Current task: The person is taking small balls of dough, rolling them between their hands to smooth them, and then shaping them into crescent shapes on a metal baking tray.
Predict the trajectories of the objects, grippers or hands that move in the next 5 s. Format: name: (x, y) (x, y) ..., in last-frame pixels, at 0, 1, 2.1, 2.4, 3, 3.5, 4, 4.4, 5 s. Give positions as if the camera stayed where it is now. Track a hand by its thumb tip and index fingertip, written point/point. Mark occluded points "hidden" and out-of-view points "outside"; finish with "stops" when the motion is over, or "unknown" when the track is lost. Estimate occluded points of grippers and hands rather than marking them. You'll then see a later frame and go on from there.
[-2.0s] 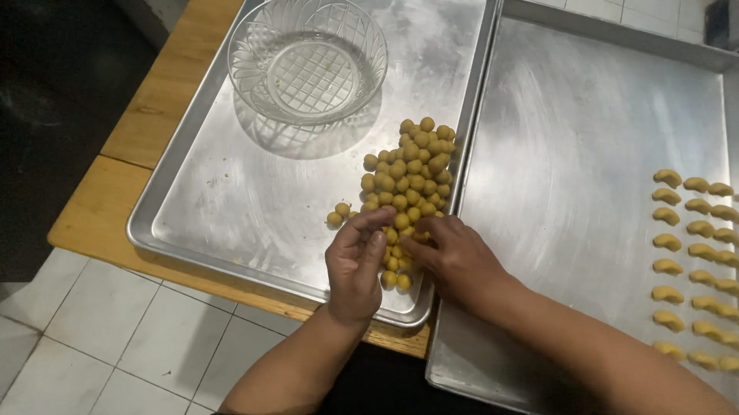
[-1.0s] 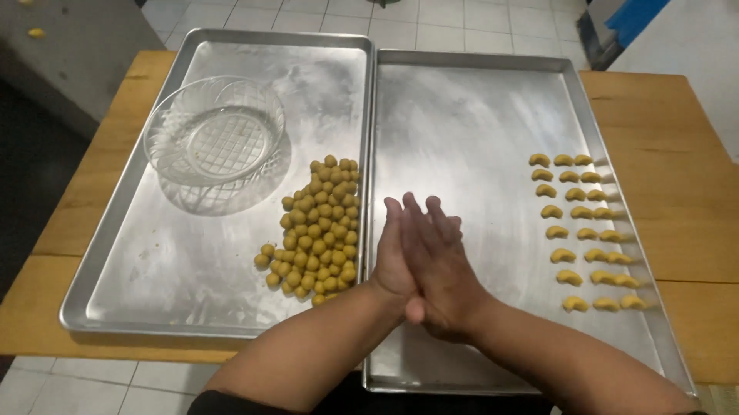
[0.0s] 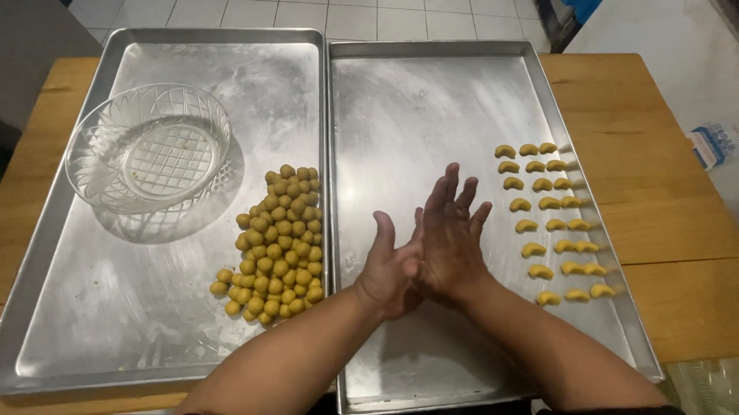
yellow dough piece: hidden hidden hidden hidden hidden (421, 276) (405, 260) (412, 258) (448, 225)
left hand: (365, 212)/(439, 204) (370, 213)/(442, 208) (368, 216)/(435, 210) (367, 231)/(430, 212) (372, 233)/(423, 210) (363, 225)/(435, 214) (341, 213)/(405, 197) (383, 208)/(403, 195) (414, 219)/(407, 205)
right hand: (403, 279)/(441, 179) (378, 338)/(403, 227) (393, 317)/(422, 207) (419, 276)/(453, 181) (395, 308)/(428, 208) (448, 241)/(460, 170) (402, 281)/(395, 247) (414, 267)/(410, 253) (444, 227)/(445, 217)

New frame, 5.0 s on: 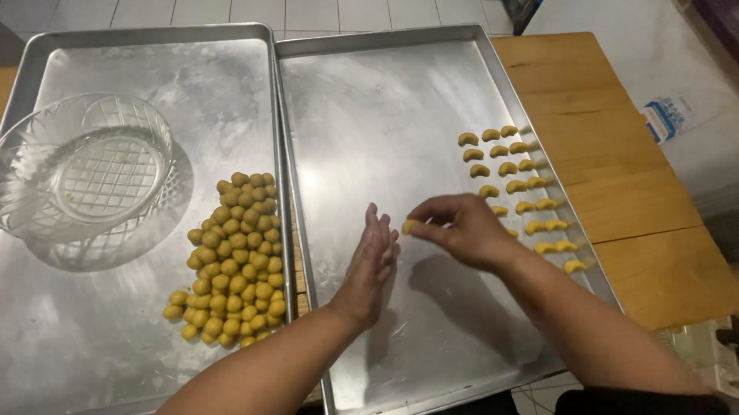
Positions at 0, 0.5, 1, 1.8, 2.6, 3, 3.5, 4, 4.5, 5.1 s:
yellow dough piece: (410, 227) (454, 135) (444, 144) stops
yellow dough piece: hidden hidden hidden hidden hidden hidden (260, 260) (294, 277) hidden hidden
left hand: (372, 225)/(369, 208) (399, 233)/(377, 211) (392, 233)/(377, 210) (393, 225)/(377, 211) (383, 226)/(366, 216) (325, 258)/(318, 225) (195, 270)/(198, 247) (255, 226)/(320, 214) (361, 234)/(451, 194) (364, 204)/(421, 234)
right hand: (407, 229)/(407, 218) (455, 135)/(455, 128) (442, 143)/(444, 136) (524, 148)/(535, 141) (505, 167)/(517, 143) (356, 233)/(341, 215) (269, 264)/(262, 262) (307, 295)/(285, 254) (419, 237)/(449, 165) (379, 342)/(396, 233)

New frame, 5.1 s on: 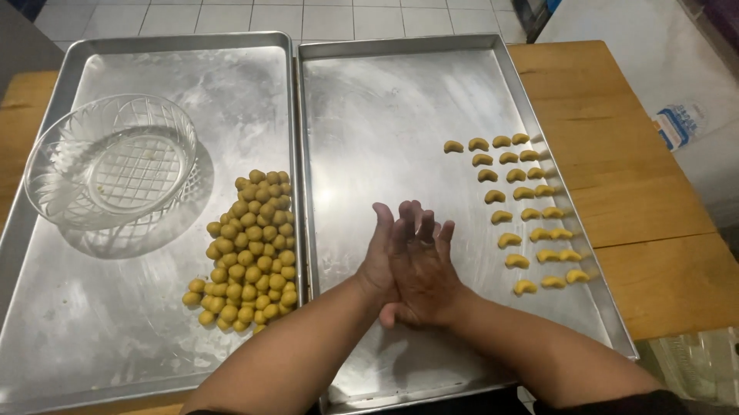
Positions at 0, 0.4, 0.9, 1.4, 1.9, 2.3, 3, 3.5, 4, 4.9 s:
yellow dough piece: hidden hidden hidden (422, 261) (407, 246) (404, 247) (400, 248) (400, 242) (400, 239) (462, 157)
left hand: (369, 193)/(424, 224) (360, 266)/(416, 181) (362, 214)/(418, 206) (370, 218)/(430, 210) (343, 206)/(398, 192) (376, 198)/(433, 193) (353, 207)/(404, 197) (358, 194)/(392, 191) (368, 200)/(386, 193) (428, 216)/(421, 217)
right hand: (380, 329)/(399, 224) (383, 323)/(405, 217) (415, 249)/(452, 173) (450, 232)/(448, 169) (408, 260)/(405, 234) (394, 276)/(409, 199) (406, 246)/(410, 217) (399, 244)/(397, 231) (397, 241)/(394, 236) (465, 156)/(467, 151)

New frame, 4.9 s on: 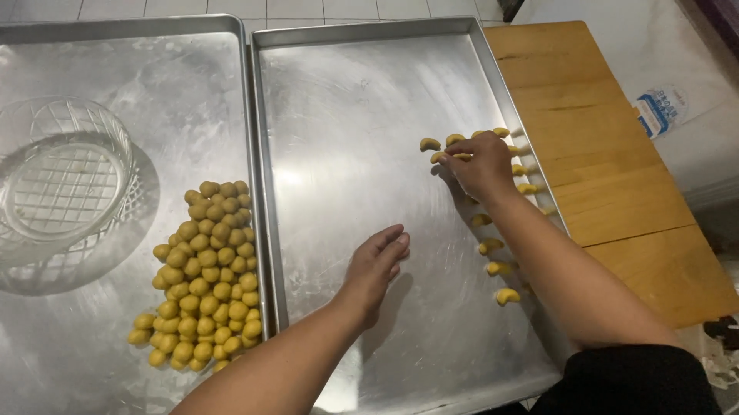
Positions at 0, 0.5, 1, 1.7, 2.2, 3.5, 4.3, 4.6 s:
left hand: (406, 234)/(398, 230) (404, 234)/(399, 228) (404, 235)/(401, 229) (406, 234)/(401, 230) (372, 225)/(376, 218) (122, 315)/(129, 283) (317, 223)/(384, 212) (351, 220)/(424, 222)
right hand: (444, 157)/(445, 150) (437, 160)/(439, 154) (440, 167)/(442, 153) (441, 163)/(444, 149) (430, 190)/(435, 167) (262, 337)/(267, 324) (356, 371)/(343, 235) (373, 312)/(381, 199)

